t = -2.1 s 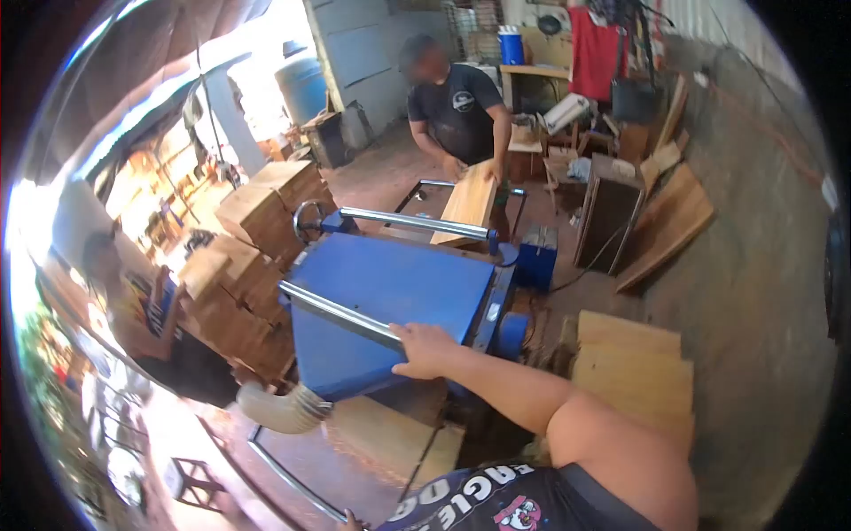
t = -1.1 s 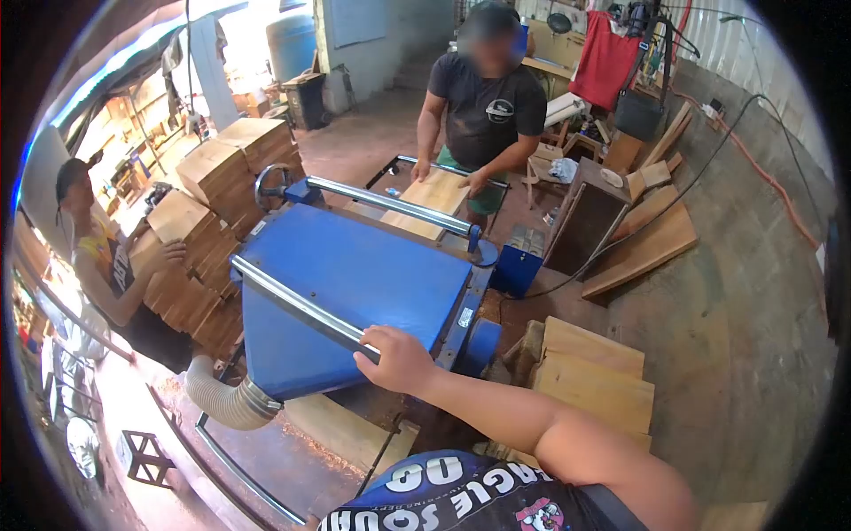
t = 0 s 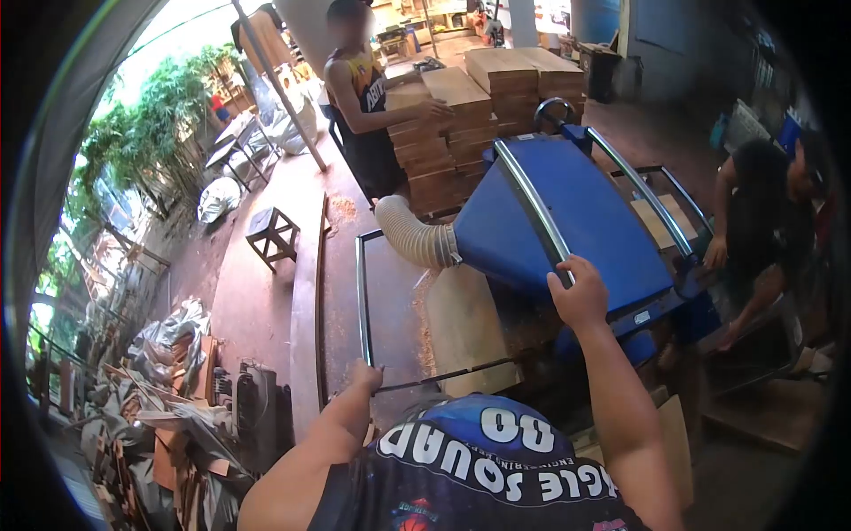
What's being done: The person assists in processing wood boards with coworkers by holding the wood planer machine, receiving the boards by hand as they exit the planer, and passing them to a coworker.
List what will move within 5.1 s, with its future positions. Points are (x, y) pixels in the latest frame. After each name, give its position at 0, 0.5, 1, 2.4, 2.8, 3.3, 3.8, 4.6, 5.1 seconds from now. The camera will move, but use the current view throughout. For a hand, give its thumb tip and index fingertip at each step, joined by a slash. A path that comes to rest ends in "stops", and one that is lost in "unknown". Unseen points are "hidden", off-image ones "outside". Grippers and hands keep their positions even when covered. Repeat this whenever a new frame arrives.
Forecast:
left hand: (382, 366)/(364, 365) (381, 363)/(365, 363) (382, 359)/(368, 357) (366, 350)/(364, 353) (382, 330)/(386, 339) (378, 333)/(376, 345) stops
right hand: (553, 276)/(564, 266) (549, 272)/(560, 251) (556, 265)/(567, 253) (555, 260)/(584, 261) (551, 255)/(580, 258) stops

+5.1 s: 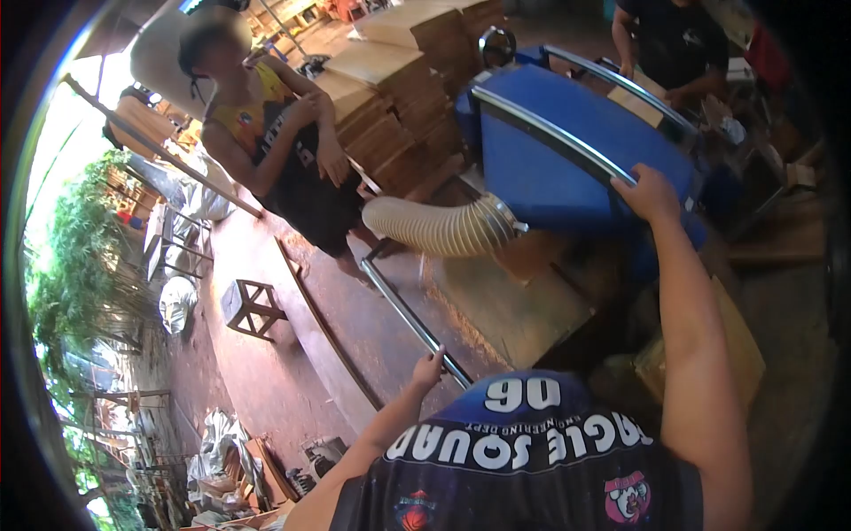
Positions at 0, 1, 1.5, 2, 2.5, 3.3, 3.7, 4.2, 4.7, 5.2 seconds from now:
pale yellowish wooden board: (529, 259) (529, 259) (529, 259) (518, 267) (515, 272) (490, 305) (411, 342) (341, 348) (324, 293) (324, 293)
left hand: (443, 347)/(442, 360) (494, 368)/(489, 374) (533, 277)/(533, 283) (524, 261)/(531, 258) (510, 272)/(516, 264) (461, 349)/(461, 337) (376, 387)/(376, 376) (302, 376)/(303, 368) (539, 481)/(552, 479) (666, 509)/(645, 509)
right hand: (616, 178)/(635, 171) (620, 186)/(633, 174) (617, 196)/(627, 164) (618, 197)/(623, 162) (619, 195)/(625, 158) (619, 193)/(625, 156) (614, 193)/(620, 156) (617, 192)/(623, 159) (620, 195)/(625, 160) (612, 195)/(617, 160)

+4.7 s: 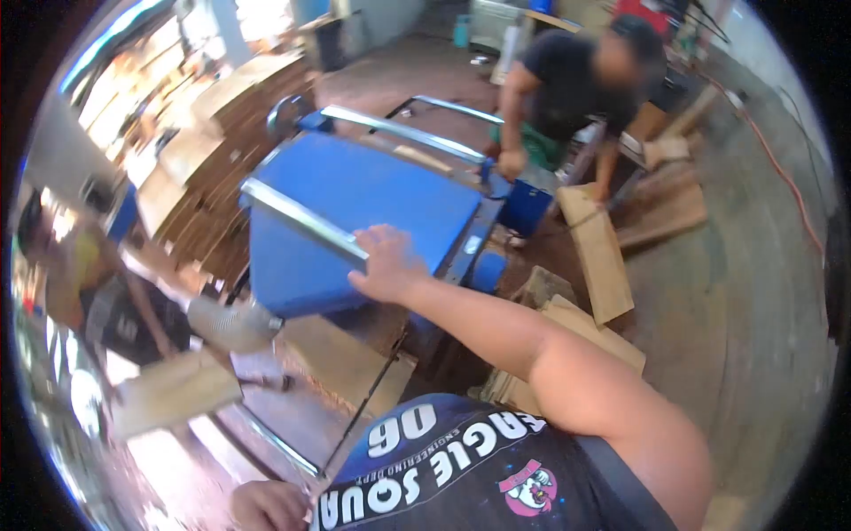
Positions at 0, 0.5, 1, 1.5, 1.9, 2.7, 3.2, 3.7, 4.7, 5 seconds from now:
wooden board with pinkish grain and end knot: (423, 159) (423, 159) (423, 159) (423, 159) (423, 159) (423, 159) (423, 159) (329, 346) (298, 350) (294, 358)
left hand: outside outside outside outside outside (328, 437)/(331, 429) (356, 365)/(357, 367) (344, 334)/(352, 335) (315, 349)/(318, 341) (308, 359)/(314, 352)
right hand: (355, 274)/(362, 232) (347, 276)/(350, 236) (351, 281)/(353, 244) (353, 278)/(355, 245) (354, 275)/(358, 244) (355, 252)/(382, 222) (351, 264)/(377, 231) (346, 268)/(377, 235) stops

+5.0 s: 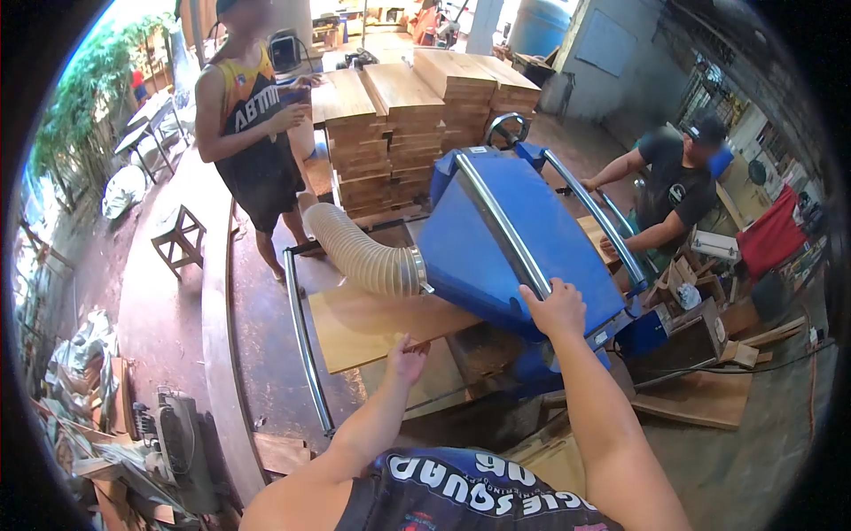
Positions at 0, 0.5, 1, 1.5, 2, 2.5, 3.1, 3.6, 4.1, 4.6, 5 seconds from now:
wooden board with pinkish grain and end knot: (392, 323) (373, 335) (265, 346) (198, 317) (217, 241) (243, 194) (413, 81) stops
pale wooden board with small knots: (598, 239) (598, 239) (598, 239) (598, 239) (598, 239) (598, 239) (598, 239) (598, 239) (598, 239) (410, 318) (401, 319)
left hand: (405, 333)/(414, 331) (354, 357)/(365, 351) (252, 394)/(254, 373) (163, 382)/(159, 353) (171, 293)/(173, 270) (184, 218)/(194, 206) (277, 372)/(353, 345) (409, 370)/(424, 369) (445, 327)/(434, 337) (445, 311)/(450, 316) (448, 311)/(453, 310)
right hand: (525, 290)/(556, 284) (526, 289)/(559, 281) (525, 288)/(555, 278) (533, 282)/(561, 277) (540, 280)/(573, 275) (539, 278)/(572, 274) (533, 284)/(566, 278) (520, 296)/(552, 285) (531, 291)/(559, 269) stops

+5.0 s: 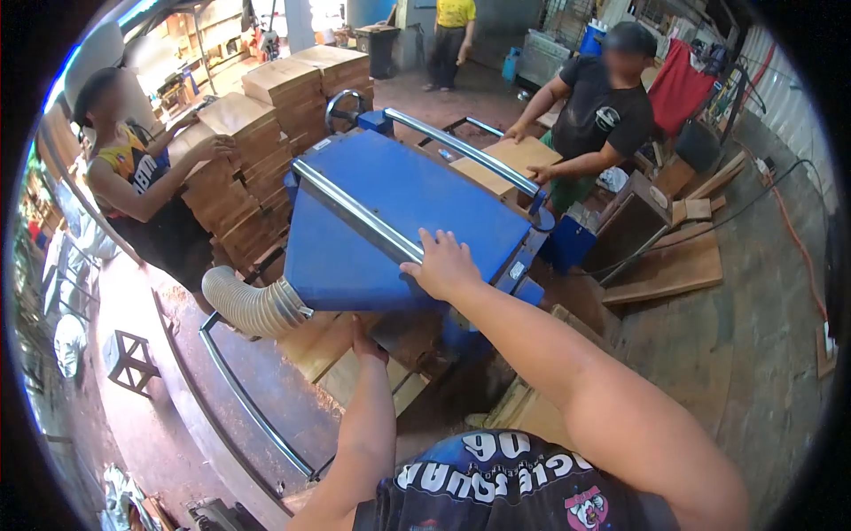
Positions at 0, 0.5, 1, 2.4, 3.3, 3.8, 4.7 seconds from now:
pale wooden board with small knots: (323, 341) (315, 345) (307, 347) (234, 433) (82, 230) (164, 152) (164, 152)
left hand: (352, 316)/(362, 310) (337, 332)/(342, 324) (328, 343)/(332, 333) (220, 476)/(219, 463) (55, 269)/(72, 251) (330, 458)/(329, 437) (340, 459)/(329, 458)

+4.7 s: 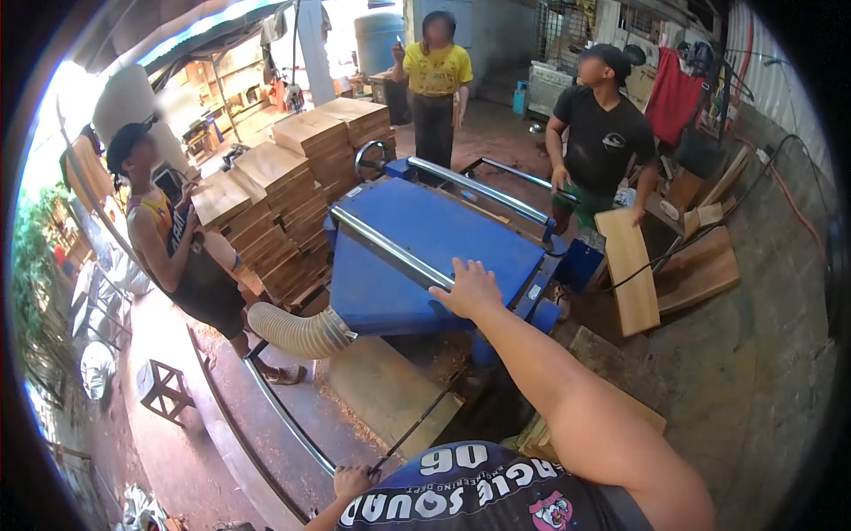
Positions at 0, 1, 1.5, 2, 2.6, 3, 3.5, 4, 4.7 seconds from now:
light tan wooden board: (484, 205) (484, 205) (484, 205) (484, 205) (484, 205) (360, 361) (354, 364) (347, 367) (336, 375)
left hand: (378, 474)/(367, 473) (377, 475)/(367, 474) (380, 474)/(366, 475) (381, 473)/(368, 474) (407, 361)/(410, 367) (380, 343)/(388, 350) (371, 354)/(379, 351) (371, 356)/(378, 351) (364, 366)/(369, 359)

